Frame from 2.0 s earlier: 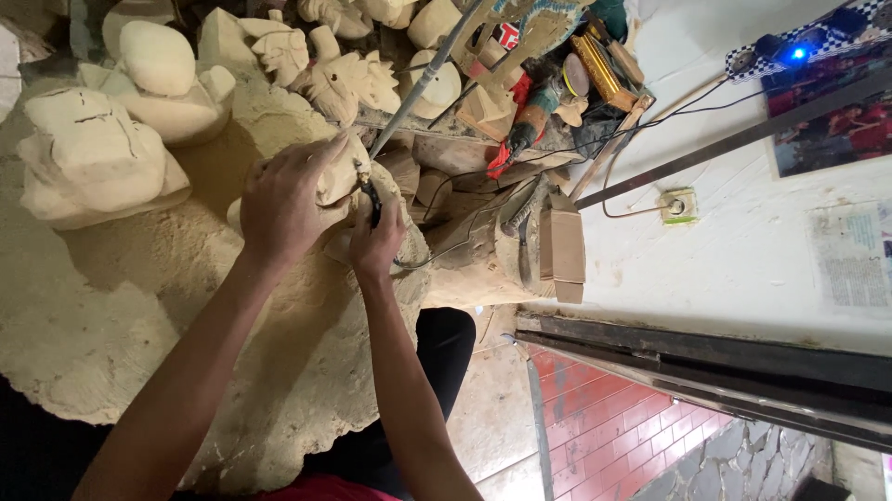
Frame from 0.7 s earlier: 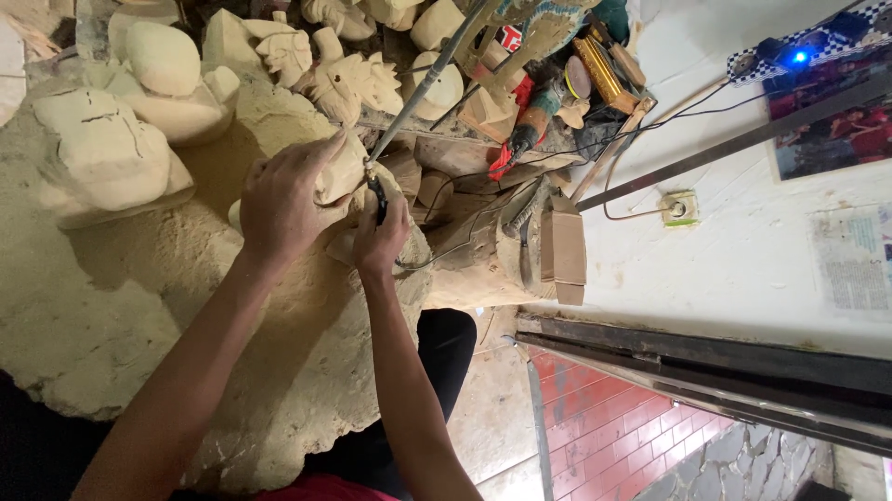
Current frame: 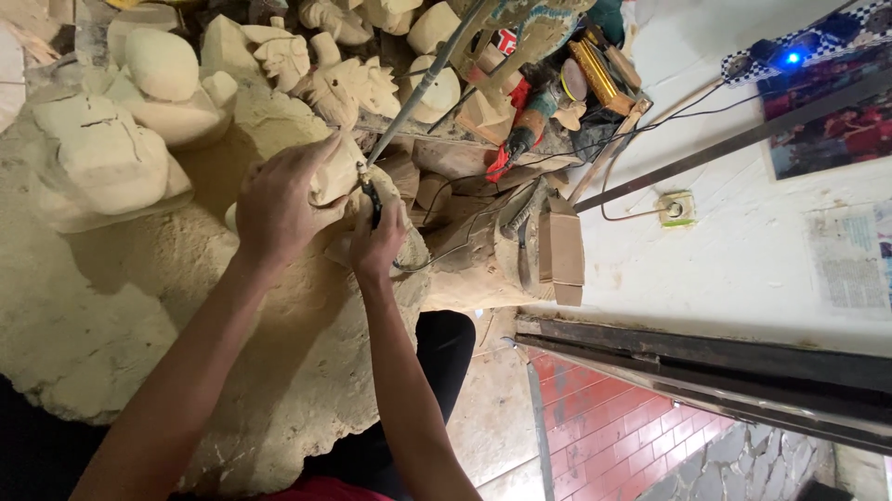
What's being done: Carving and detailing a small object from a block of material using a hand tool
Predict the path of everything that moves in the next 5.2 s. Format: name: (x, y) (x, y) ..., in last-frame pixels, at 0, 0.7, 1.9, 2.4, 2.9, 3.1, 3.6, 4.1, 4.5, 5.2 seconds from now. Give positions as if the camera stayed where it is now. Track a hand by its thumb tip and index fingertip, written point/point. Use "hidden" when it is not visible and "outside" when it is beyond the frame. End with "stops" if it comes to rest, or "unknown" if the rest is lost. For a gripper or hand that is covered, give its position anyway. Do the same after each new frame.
pale wooden figurine block: (333, 171) (321, 170) (331, 173) (330, 172) (328, 173) (328, 172) (323, 168) (316, 169) (308, 167) (329, 179)
left hand: (338, 197)/(335, 137) (326, 202)/(325, 131) (342, 203)/(338, 136) (339, 203)/(334, 136) (341, 202)/(336, 132) (335, 198)/(328, 133) (335, 202)/(326, 126) (342, 196)/(312, 118) (327, 196)/(306, 123) (353, 205)/(337, 144)
right hand: (362, 194)/(374, 182) (358, 192)/(372, 186) (367, 195)/(379, 181) (360, 197)/(371, 183) (358, 198)/(368, 185) (363, 195)/(372, 184) (355, 196)/(363, 181) (352, 196)/(359, 184) (363, 190)/(356, 192) (359, 186)/(363, 180)

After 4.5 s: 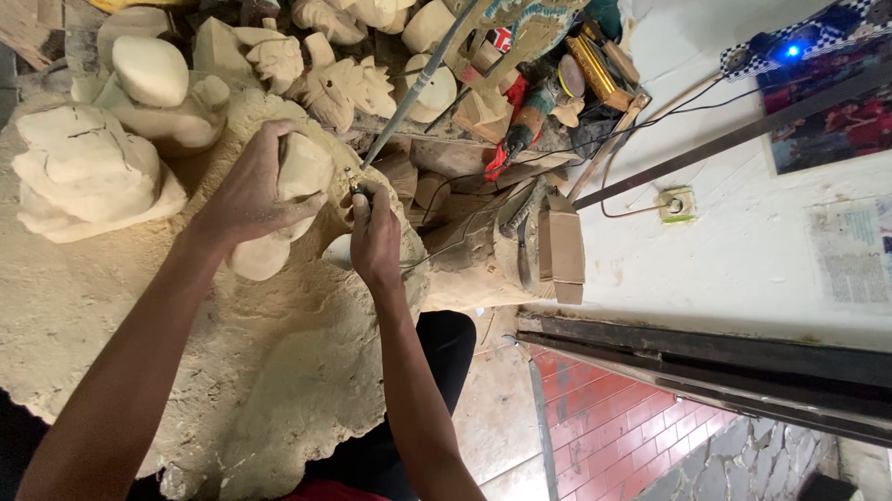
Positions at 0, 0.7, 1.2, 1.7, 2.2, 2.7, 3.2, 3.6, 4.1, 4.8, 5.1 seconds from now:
pale wooden figurine block: (302, 173) (324, 184) (318, 182) (322, 184) (320, 182) (318, 181) (317, 179) (313, 186) (316, 189) (301, 183) (316, 193)
left hand: (322, 201)/(299, 128) (349, 210)/(331, 149) (342, 209)/(322, 148) (341, 211)/(322, 152) (342, 208)/(322, 148) (341, 206)/(318, 146) (339, 205)/(318, 142) (329, 231)/(322, 144) (329, 216)/(330, 147) (315, 213)/(309, 141) (331, 219)/(336, 151)

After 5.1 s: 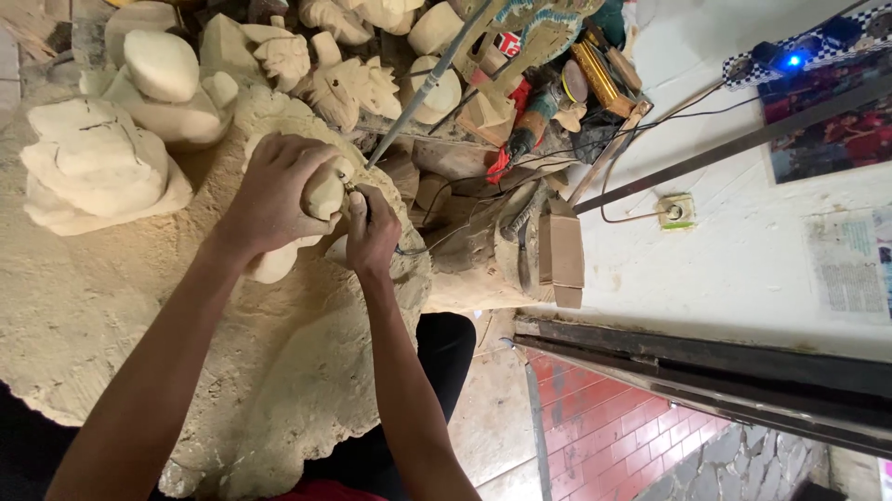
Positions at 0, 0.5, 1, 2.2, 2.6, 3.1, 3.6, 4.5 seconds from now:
pale wooden figurine block: (322, 192) (320, 184) (323, 188) (322, 175) (319, 171) (335, 181) stops
left hand: (336, 218)/(343, 151) (331, 219)/(330, 152) (334, 223)/(333, 159) (336, 211)/(329, 138) (338, 207)/(327, 135) (355, 215)/(349, 147) (341, 213)/(334, 142) (344, 211)/(340, 145)
right hand: (356, 192)/(352, 189) (365, 192)/(358, 190) (365, 199)/(362, 191) (376, 190)/(364, 195) (366, 188)/(359, 196) stops

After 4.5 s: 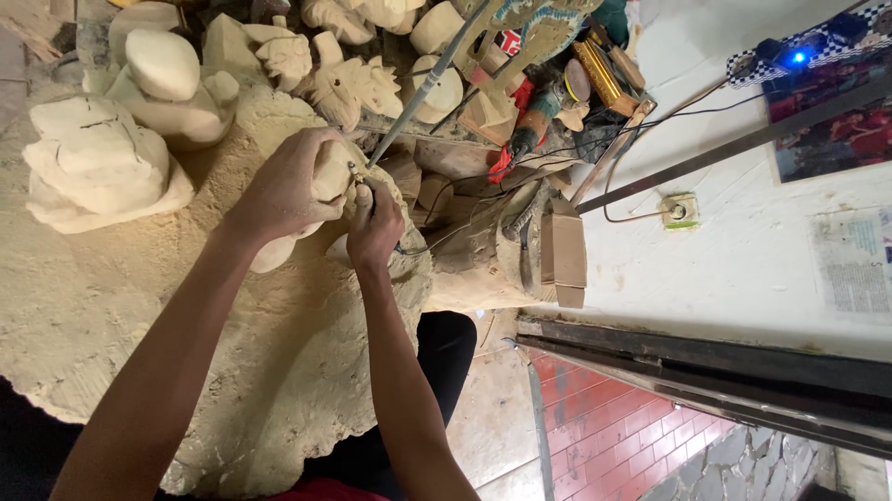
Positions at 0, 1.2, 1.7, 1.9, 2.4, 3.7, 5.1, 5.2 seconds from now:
left hand: (344, 208)/(340, 142) (342, 205)/(337, 139) (336, 204)/(330, 137) (340, 207)/(331, 138) (336, 220)/(326, 139) (323, 212)/(325, 136) (323, 213)/(326, 153) (324, 216)/(326, 154)
right hand: (363, 184)/(361, 182) (361, 187)/(360, 181) (354, 190)/(356, 185) (355, 189)/(355, 184) (357, 189)/(354, 189) (346, 195)/(347, 188) (356, 185)/(357, 185) (359, 185)/(358, 184)

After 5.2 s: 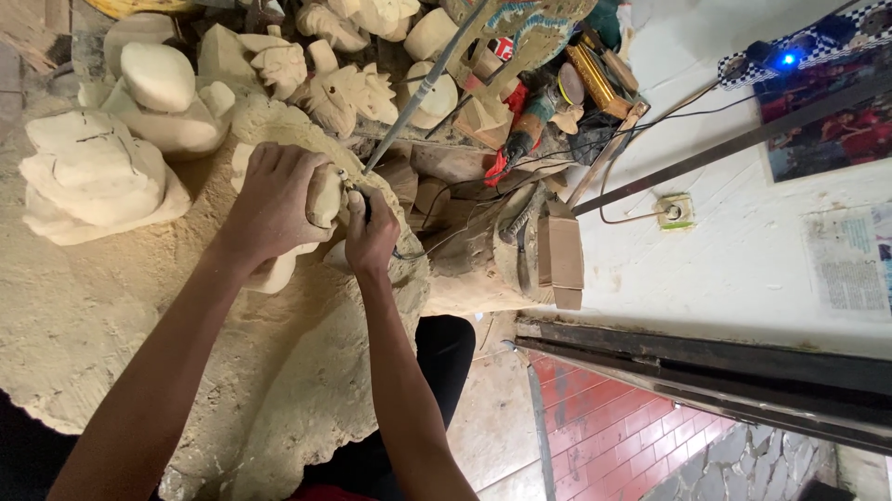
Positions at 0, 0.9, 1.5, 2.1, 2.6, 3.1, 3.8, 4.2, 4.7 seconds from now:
right hand: (355, 191)/(354, 190) (358, 188)/(355, 191) (356, 190)/(353, 189) (361, 180)/(354, 191) (351, 186)/(350, 204) (351, 196)/(351, 216) (347, 199)/(348, 215) (347, 194)/(342, 209) (340, 195)/(349, 198)

